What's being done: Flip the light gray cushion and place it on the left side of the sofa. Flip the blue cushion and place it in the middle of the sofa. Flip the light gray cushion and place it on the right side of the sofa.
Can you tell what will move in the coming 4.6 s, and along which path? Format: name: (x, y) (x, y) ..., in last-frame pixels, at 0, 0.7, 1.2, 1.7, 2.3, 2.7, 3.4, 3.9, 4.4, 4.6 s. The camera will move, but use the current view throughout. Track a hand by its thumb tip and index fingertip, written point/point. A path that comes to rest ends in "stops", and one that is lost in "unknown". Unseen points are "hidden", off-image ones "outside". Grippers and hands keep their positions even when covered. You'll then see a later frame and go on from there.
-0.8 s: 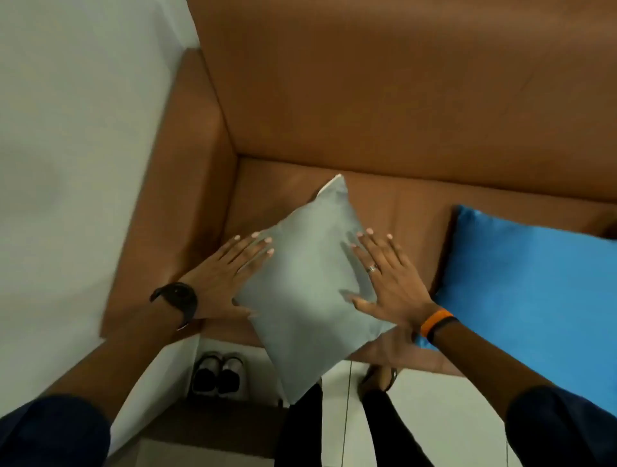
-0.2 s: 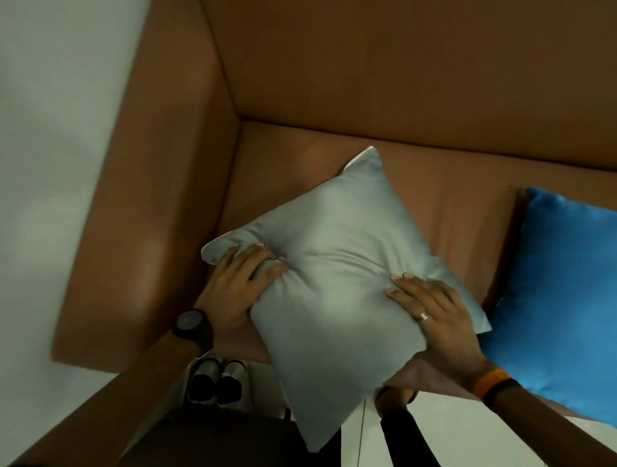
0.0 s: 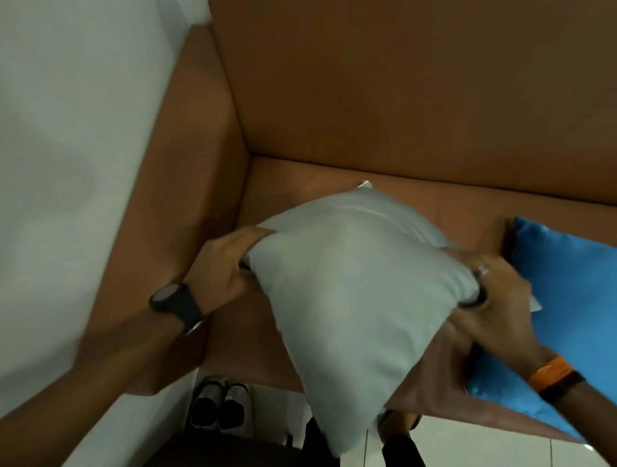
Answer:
gray cushion with cream floral front: (355, 289) (342, 103) (334, 123) stops
blue cushion with fan-patterned front: (569, 318) (569, 318) (569, 318) (569, 318) outside (616, 127) outside stops
left hand: (265, 260)/(270, 234) (245, 87)/(246, 75) (398, 295)/(420, 263) (469, 378)/(516, 334) (527, 285)/(539, 265) (530, 158)/(468, 155) (502, 244)/(481, 233) outside outside outside
right hand: (432, 282)/(440, 259) (426, 100)/(418, 70) (558, 296)/(549, 263) outside outside outside outside outside outside outside

